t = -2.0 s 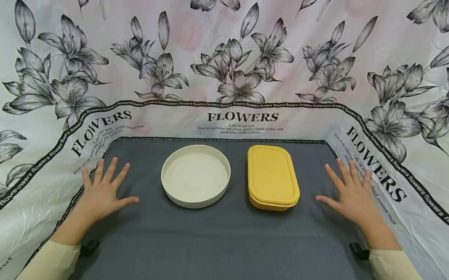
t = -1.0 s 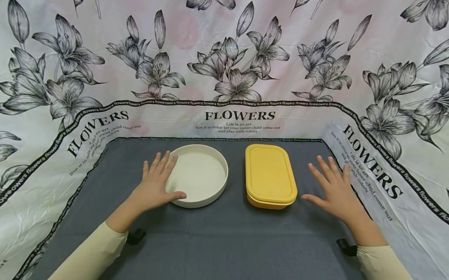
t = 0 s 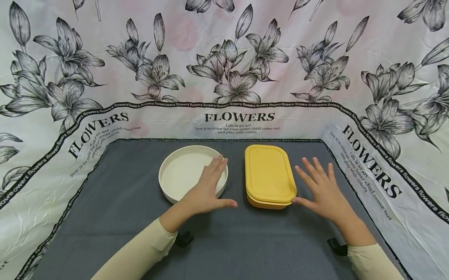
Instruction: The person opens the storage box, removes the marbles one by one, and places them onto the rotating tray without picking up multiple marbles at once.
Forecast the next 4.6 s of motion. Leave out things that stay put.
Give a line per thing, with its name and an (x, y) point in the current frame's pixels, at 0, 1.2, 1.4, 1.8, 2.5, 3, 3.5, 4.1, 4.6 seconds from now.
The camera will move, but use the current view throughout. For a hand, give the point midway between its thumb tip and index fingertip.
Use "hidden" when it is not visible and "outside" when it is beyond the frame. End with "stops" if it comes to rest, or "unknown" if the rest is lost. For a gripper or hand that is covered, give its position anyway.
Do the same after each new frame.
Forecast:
yellow box lid: (269, 173) (269, 173) (269, 173) (268, 175) (269, 175) (269, 176) (269, 176) (273, 167) (280, 158)
left hand: (235, 179) (253, 190) (255, 190) (257, 189) (260, 190) stops
right hand: (297, 183) (277, 194) (273, 195) (271, 196) (270, 199) (271, 201) (272, 203) (282, 190) (302, 176)

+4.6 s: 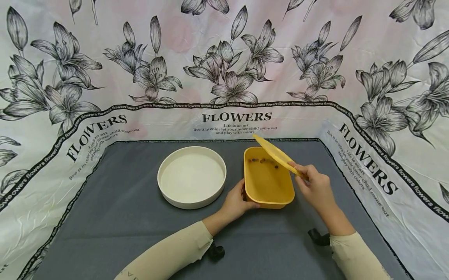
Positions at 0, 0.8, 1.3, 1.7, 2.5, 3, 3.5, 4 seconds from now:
yellow box lid: (278, 156) (300, 146) (311, 151) (313, 157) (316, 168) (318, 176) (317, 177) (316, 179)
right hand: (299, 173) (324, 159) (335, 159) (338, 163) (335, 181) (336, 188) (333, 190) (333, 198)

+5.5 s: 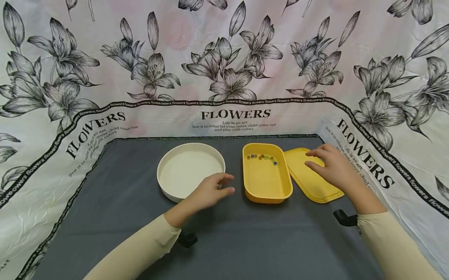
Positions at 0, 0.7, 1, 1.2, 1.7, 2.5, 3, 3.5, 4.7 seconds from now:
amber glass marble: (248, 157) (248, 157) (248, 157) (248, 157) (248, 157) (248, 157) (249, 157) (249, 159) (212, 146)
left hand: (239, 183) (197, 172) (175, 171) (169, 174) (168, 178) stops
right hand: (308, 160) (280, 149) (268, 145) (262, 146) (255, 149) (251, 155) (251, 157) (251, 158) (216, 146)

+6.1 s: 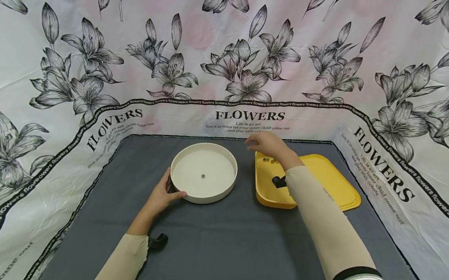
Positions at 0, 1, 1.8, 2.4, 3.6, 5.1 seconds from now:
blue glass marble: (265, 160) (265, 160) (265, 159) (267, 156) (249, 140) (224, 178)
right hand: (249, 147) (266, 156) (268, 159) (268, 156) (247, 144) (214, 154)

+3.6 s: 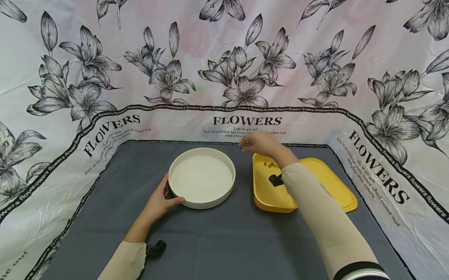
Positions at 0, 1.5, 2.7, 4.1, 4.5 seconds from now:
blue glass marble: (242, 146) (214, 197) stops
right hand: (244, 149) (211, 158) (263, 157) (267, 162) (263, 160)

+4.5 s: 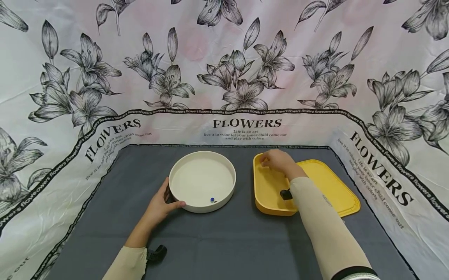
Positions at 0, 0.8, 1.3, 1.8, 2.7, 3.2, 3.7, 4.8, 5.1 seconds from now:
gray-green glass marble: (263, 163) (257, 159) (247, 156) (232, 157) (204, 167) (200, 200) stops
right hand: (263, 162) (258, 159) (249, 157) (233, 158) (208, 168) (224, 161) (255, 157) (273, 165) (272, 166)

